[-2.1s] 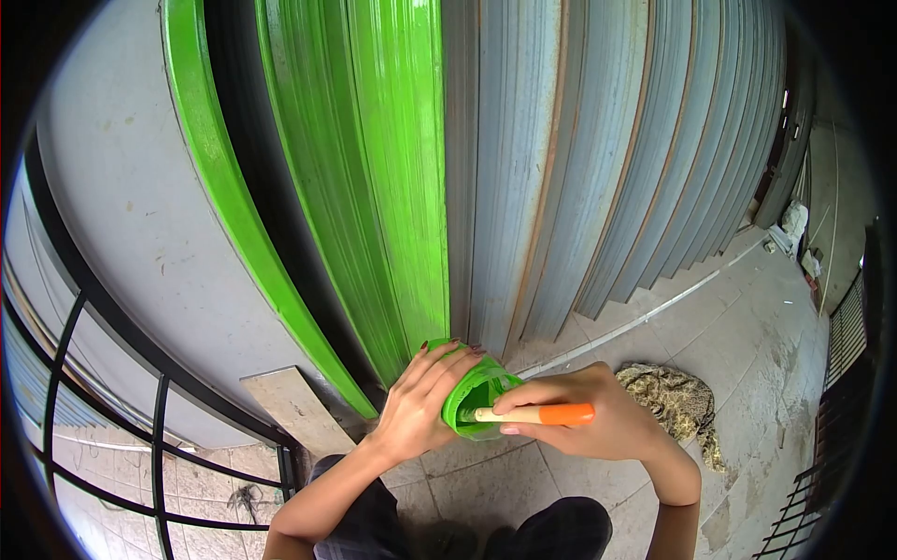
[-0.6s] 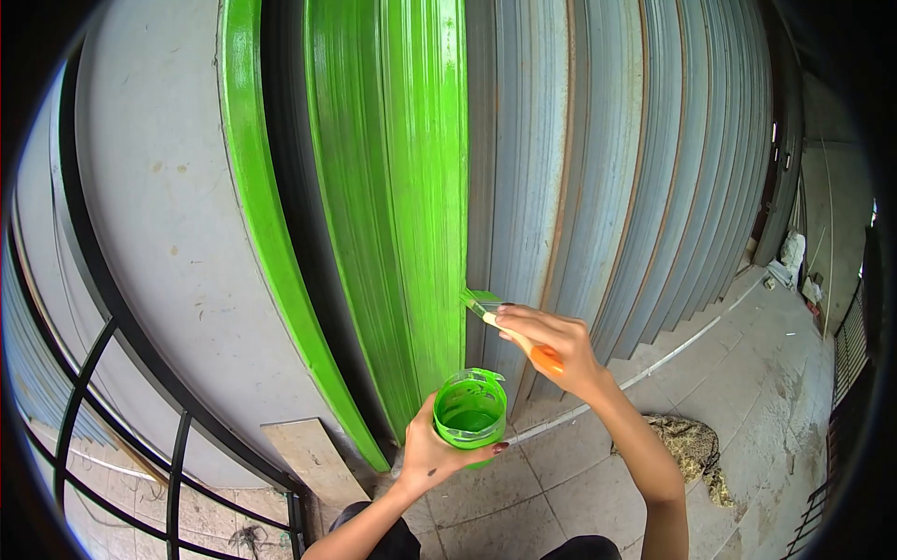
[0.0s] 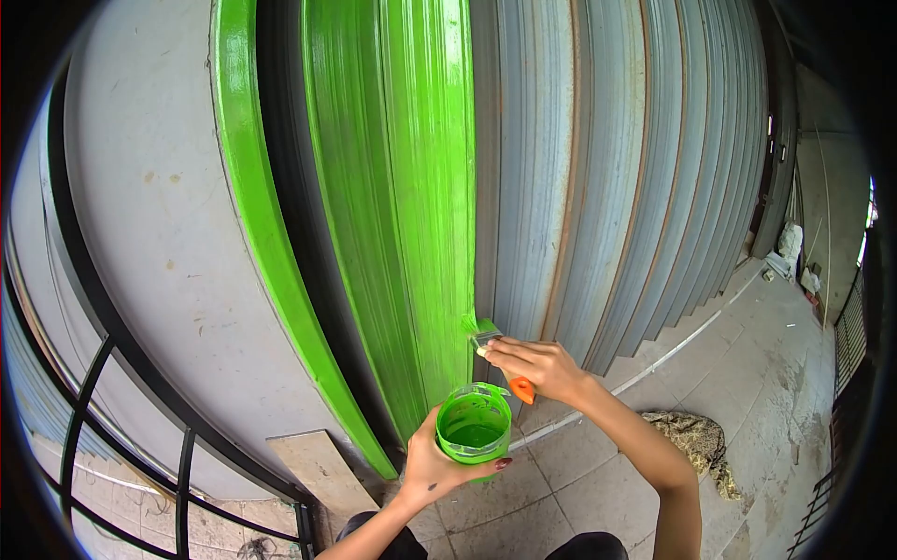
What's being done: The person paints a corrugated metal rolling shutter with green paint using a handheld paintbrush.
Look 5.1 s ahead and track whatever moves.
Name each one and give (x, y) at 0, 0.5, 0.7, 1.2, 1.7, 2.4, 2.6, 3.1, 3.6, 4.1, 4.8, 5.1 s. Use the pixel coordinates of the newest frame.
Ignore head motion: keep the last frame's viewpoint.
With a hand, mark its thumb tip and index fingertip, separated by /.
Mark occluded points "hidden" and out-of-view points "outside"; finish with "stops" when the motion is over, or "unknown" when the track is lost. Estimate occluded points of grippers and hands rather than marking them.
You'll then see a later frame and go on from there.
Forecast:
plastic jar of green paint: (474, 427) (483, 431) (493, 435) (512, 442) (511, 445) (445, 412) (423, 415) (425, 420) (426, 417) (427, 409) stops
paintbrush with orange-tipped handle: (500, 358) (584, 388) (570, 452) (541, 479) (544, 478) (562, 369) (495, 400) (486, 414) (482, 408) (485, 393) (485, 393) (496, 317)
left hand: (506, 460)/(470, 408) (499, 458)/(466, 398) (495, 457)/(482, 399) (516, 469)/(516, 419) (513, 468)/(514, 419) (479, 443)/(438, 392) (459, 441)/(415, 393) (457, 446)/(424, 403) (462, 445)/(424, 399) (462, 437)/(420, 391) stops
right hand: (505, 362)/(487, 349) (577, 405)/(572, 386) (562, 468)/(552, 443) (556, 479)/(532, 470) (552, 483)/(533, 473) (552, 377)/(555, 365) (498, 411)/(492, 405) (489, 419)/(490, 418) (487, 414)/(485, 410) (488, 397)/(481, 389) (489, 395)/(476, 388) (498, 314)/(489, 301)

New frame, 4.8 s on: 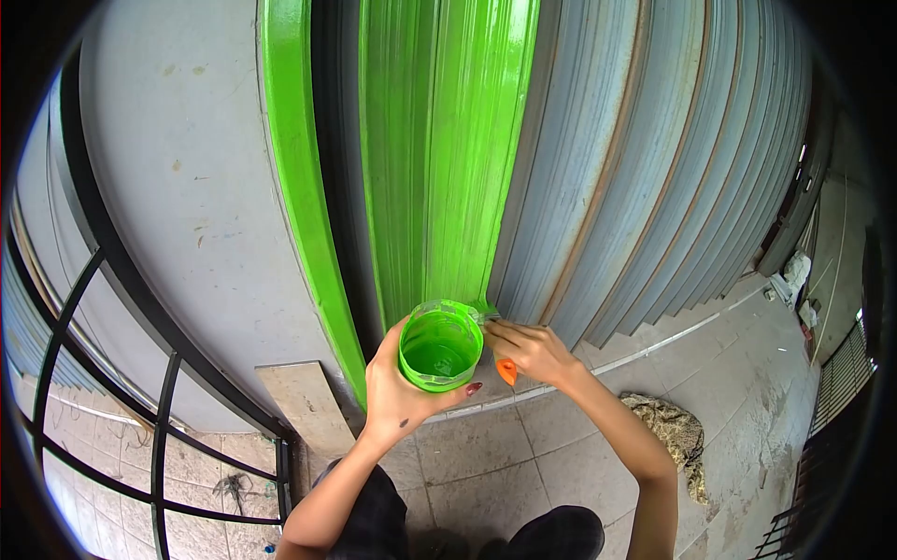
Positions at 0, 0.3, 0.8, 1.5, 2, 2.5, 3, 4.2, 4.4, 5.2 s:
plastic jar of green paint: (440, 346) (439, 346) (440, 350) (434, 346) (437, 351) (440, 356) (443, 358) (435, 374) (424, 384) (358, 398)
paintbrush with orange-tipped handle: (495, 340) (526, 258) (507, 308) (508, 318) (510, 337) (482, 380) (467, 407) (466, 405) (487, 376) (470, 398)
left hand: (473, 384)/(425, 319) (469, 382)/(428, 324) (472, 386)/(429, 323) (470, 382)/(431, 328) (470, 384)/(435, 333) (468, 391)/(438, 337) (466, 394)/(440, 344) (464, 408)/(420, 348) (449, 418)/(399, 351) (381, 433)/(307, 366)
right hand: (498, 343)/(486, 333) (528, 256)/(522, 240) (511, 313)/(505, 299) (509, 321)/(506, 306) (509, 340)/(507, 330) (483, 386)/(480, 377) (468, 408)/(464, 400) (467, 411)/(465, 402) (484, 383)/(484, 371) (467, 406)/(464, 397)

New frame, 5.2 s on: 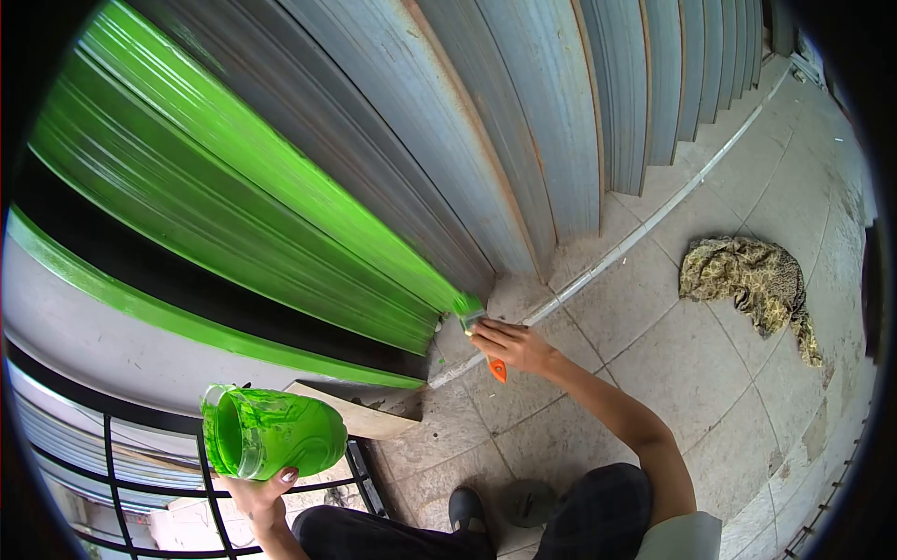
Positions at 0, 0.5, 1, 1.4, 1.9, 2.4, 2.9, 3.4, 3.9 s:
plastic jar of green paint: (273, 433) (322, 409) (410, 397) (403, 400) (400, 402) (358, 375) (273, 459) (265, 502) (254, 504)
paintbrush with orange-tipped handle: (481, 336) (539, 280) (416, 496) (390, 507) (371, 483) (476, 324) (509, 361) (494, 331) (496, 337)
left hand: (285, 469)/(231, 418) (378, 451)/(305, 371) (436, 415)/(368, 350) (426, 420)/(365, 367) (424, 418)/(358, 363) (401, 415)/(327, 340) (290, 501)/(239, 440) (237, 540)/(219, 506) (225, 539)/(205, 507)
right hand: (483, 346)/(471, 339) (544, 313)/(554, 259) (449, 497)/(377, 486) (416, 502)/(384, 504) (387, 498)/(355, 480) (486, 332)/(490, 284) (514, 370)/(512, 369) (495, 344)/(497, 340) (498, 349)/(500, 346)

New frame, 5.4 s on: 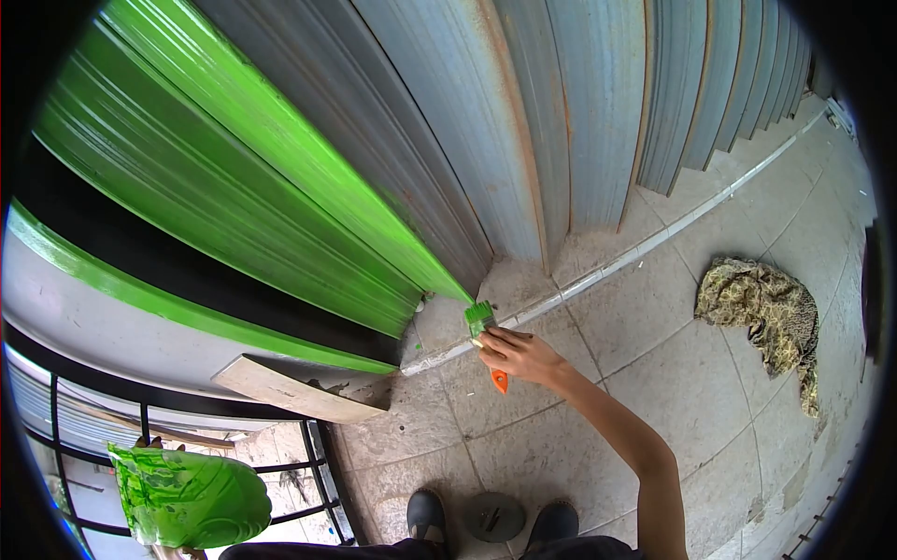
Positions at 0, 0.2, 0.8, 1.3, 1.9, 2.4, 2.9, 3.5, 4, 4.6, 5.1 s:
plastic jar of green paint: (188, 496) (189, 494) (188, 493) (194, 492) (198, 488) (180, 408) (201, 343) (213, 312) (206, 319) (220, 326) (234, 323)
paintbrush with orange-tipped handle: (488, 346) (454, 315) (465, 324) (488, 345) (464, 335) (326, 189) (138, 50) (99, 49) (312, 208) (304, 205) hidden
left hand: (162, 536)/(142, 492) (162, 533)/(143, 486) (159, 532)/(141, 488) (155, 517)/(145, 485) (225, 556)/(175, 454) (223, 463)/(183, 376) (239, 381)/(201, 307) (248, 342)/(209, 284) (244, 356)/(202, 293) (259, 358)/(218, 298) (275, 353)/(230, 292)
right hand: (489, 354)/(489, 351) (453, 331)/(455, 324) (464, 335)/(467, 331) (490, 351)/(481, 348) (467, 341)/(461, 342) (340, 205)/(307, 194) (164, 47)/(110, 56) unknown

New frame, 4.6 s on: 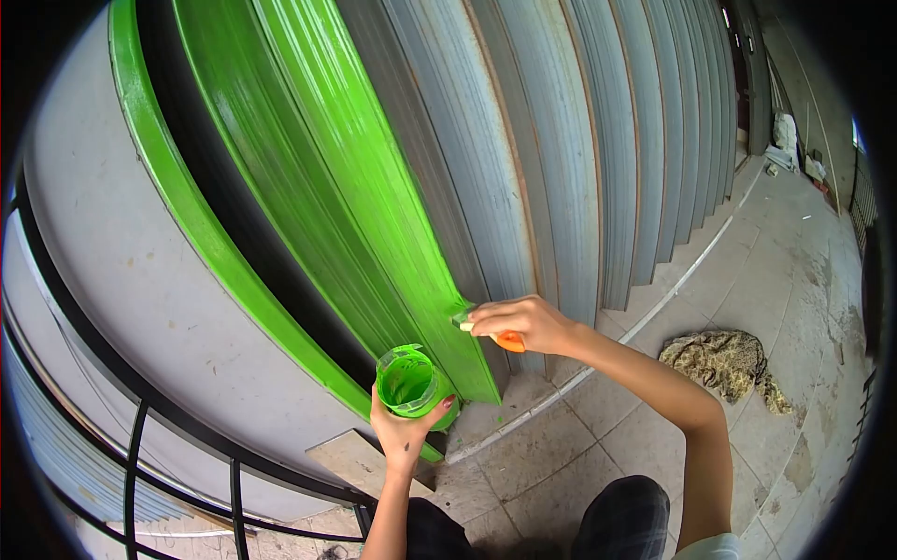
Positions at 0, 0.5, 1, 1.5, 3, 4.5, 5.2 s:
plastic jar of green paint: (413, 385) (420, 385) (412, 388) (393, 382) (380, 387) (384, 391) (388, 388)
paintbrush with orange-tipped handle: (485, 328) (459, 226) (485, 348) (470, 387) (446, 332) hidden (411, 240)
left hand: (448, 396)/(405, 372) (451, 396)/(411, 370) (442, 398)/(404, 372) (432, 391)/(387, 369) (413, 411)/(357, 376) (416, 414)/(367, 377) (423, 407)/(377, 371)
right hand: (488, 333)/(472, 330) (458, 234)/(447, 223) (487, 356)/(483, 350) (477, 390)/(473, 386) (444, 337)/(435, 331) (498, 428)/(493, 426) (409, 243)/(390, 233)

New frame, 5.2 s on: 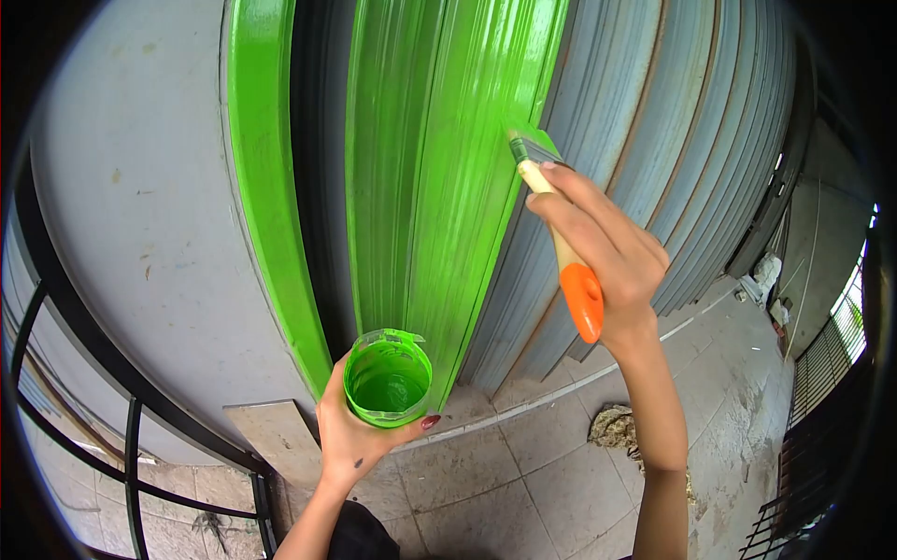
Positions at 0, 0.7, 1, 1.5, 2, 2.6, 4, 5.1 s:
plastic jar of green paint: (388, 379) (400, 375) (401, 379) (407, 385) (418, 391) (432, 393) (476, 422) (439, 396)
paintbrush with orange-tipped handle: (555, 224) outside (496, 259) (758, 131) (616, 362) (709, 299) (518, 454) (526, 406)
left hand: (430, 416)/(377, 352) (442, 408)/(392, 354) (443, 414)/(392, 357) (450, 423)/(397, 360) (451, 424)/(404, 366) (469, 431)/(421, 367) (479, 443)/(470, 379) (466, 427)/(412, 364)
right hand: (541, 224)/(541, 202) outside (524, 259)/(507, 255) (741, 123)/(754, 108) (607, 377)/(603, 361) (698, 300)/(712, 291) (520, 464)/(508, 458) (516, 415)/(512, 413)

